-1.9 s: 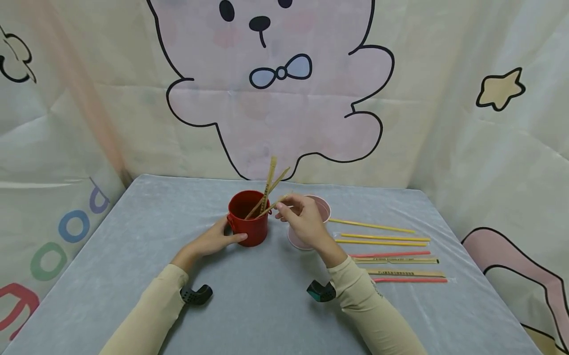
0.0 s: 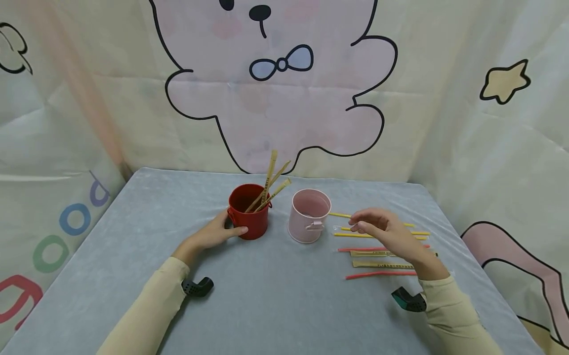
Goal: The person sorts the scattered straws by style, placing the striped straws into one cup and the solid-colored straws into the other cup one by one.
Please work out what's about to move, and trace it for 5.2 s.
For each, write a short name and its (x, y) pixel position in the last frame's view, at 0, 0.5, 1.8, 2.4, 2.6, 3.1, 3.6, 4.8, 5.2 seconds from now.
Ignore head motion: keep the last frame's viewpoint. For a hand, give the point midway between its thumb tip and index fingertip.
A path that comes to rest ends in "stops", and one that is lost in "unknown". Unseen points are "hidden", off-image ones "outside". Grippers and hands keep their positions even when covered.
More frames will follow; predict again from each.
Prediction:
tan paper-wrapped straw: (391, 254) (391, 254) (392, 255) (391, 249) (394, 246) (383, 236) (382, 235) (338, 206) (329, 198)
right hand: (360, 224) (383, 241) (381, 257) (383, 253) (383, 248) (381, 240) (378, 235) (334, 198) (331, 192)

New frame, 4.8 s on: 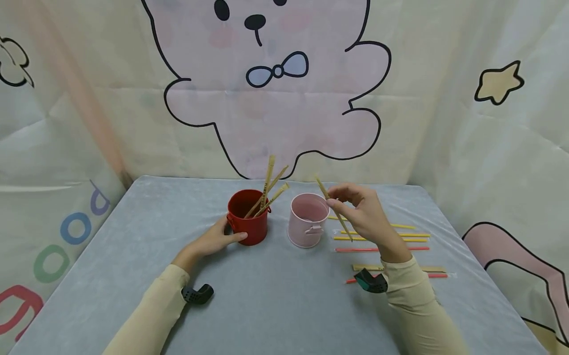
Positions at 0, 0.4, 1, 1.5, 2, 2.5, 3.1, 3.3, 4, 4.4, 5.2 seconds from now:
tan paper-wrapped straw: (334, 208) (324, 201) (324, 194) (314, 189) (290, 201) (280, 206) (269, 208) stops
right hand: (332, 200) (327, 195) (332, 187) (327, 187) (299, 198) (289, 205) (290, 197) (294, 194) (322, 196) (339, 214) (371, 244)

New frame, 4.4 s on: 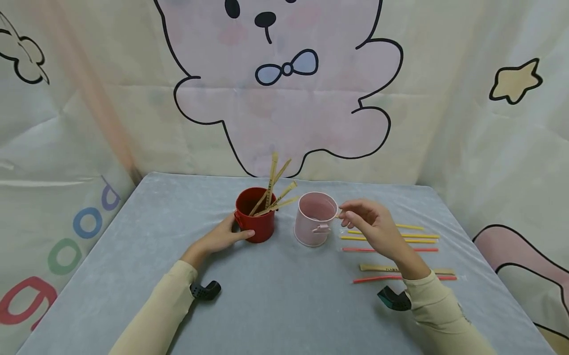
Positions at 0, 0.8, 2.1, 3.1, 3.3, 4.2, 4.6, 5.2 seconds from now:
tan paper-wrapped straw: (397, 269) (397, 269) (406, 273) (396, 241) (395, 239) (388, 235) (372, 227) (348, 201)
right hand: (347, 214) (379, 244) (395, 274) (390, 238) (390, 235) (384, 224) (370, 213) (352, 192)

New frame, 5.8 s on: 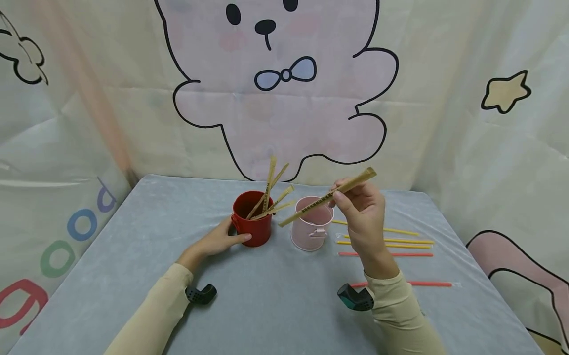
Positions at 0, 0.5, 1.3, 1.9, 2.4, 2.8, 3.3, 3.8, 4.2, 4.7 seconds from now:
tan paper-wrapped straw: (327, 197) (311, 197) (285, 208) (275, 210) stops
right hand: (339, 190) (329, 190) (295, 206) (292, 207) (295, 203) (301, 200) (320, 194) (351, 200) (366, 205) (374, 211)

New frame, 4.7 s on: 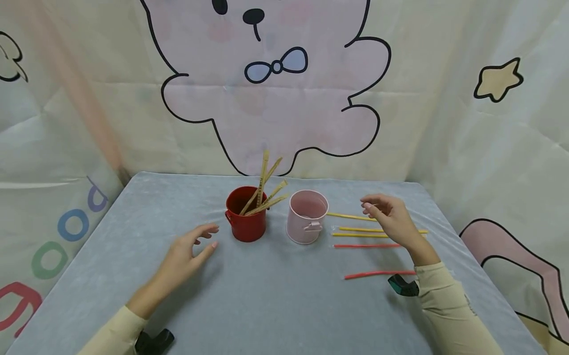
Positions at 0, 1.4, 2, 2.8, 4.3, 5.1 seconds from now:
yellow straw: (368, 219) (368, 219) (367, 220) (369, 227) (395, 185) (379, 191)
left hand: (220, 236) (297, 227) (304, 223) stops
right hand: (368, 205) (369, 215) (368, 223) (369, 227) (393, 189) (374, 193)

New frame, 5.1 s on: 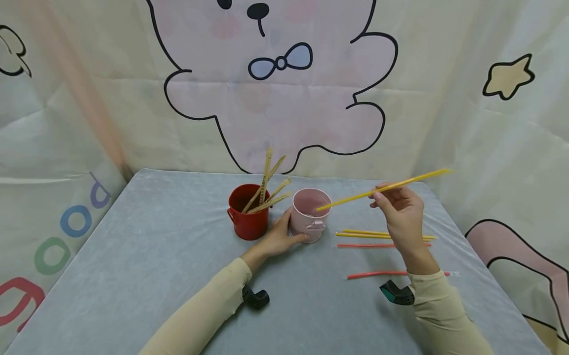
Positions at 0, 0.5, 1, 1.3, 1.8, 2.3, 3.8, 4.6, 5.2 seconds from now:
yellow straw: (384, 189) (347, 196) stops
yellow straw: (385, 234) (385, 234) (385, 234) (385, 234) (385, 235) (388, 238) (386, 227) (378, 214) (411, 195)
right hand: (379, 192) (358, 203) (366, 218) (371, 225) (377, 233) (379, 238) (380, 226) (386, 211) (421, 187)

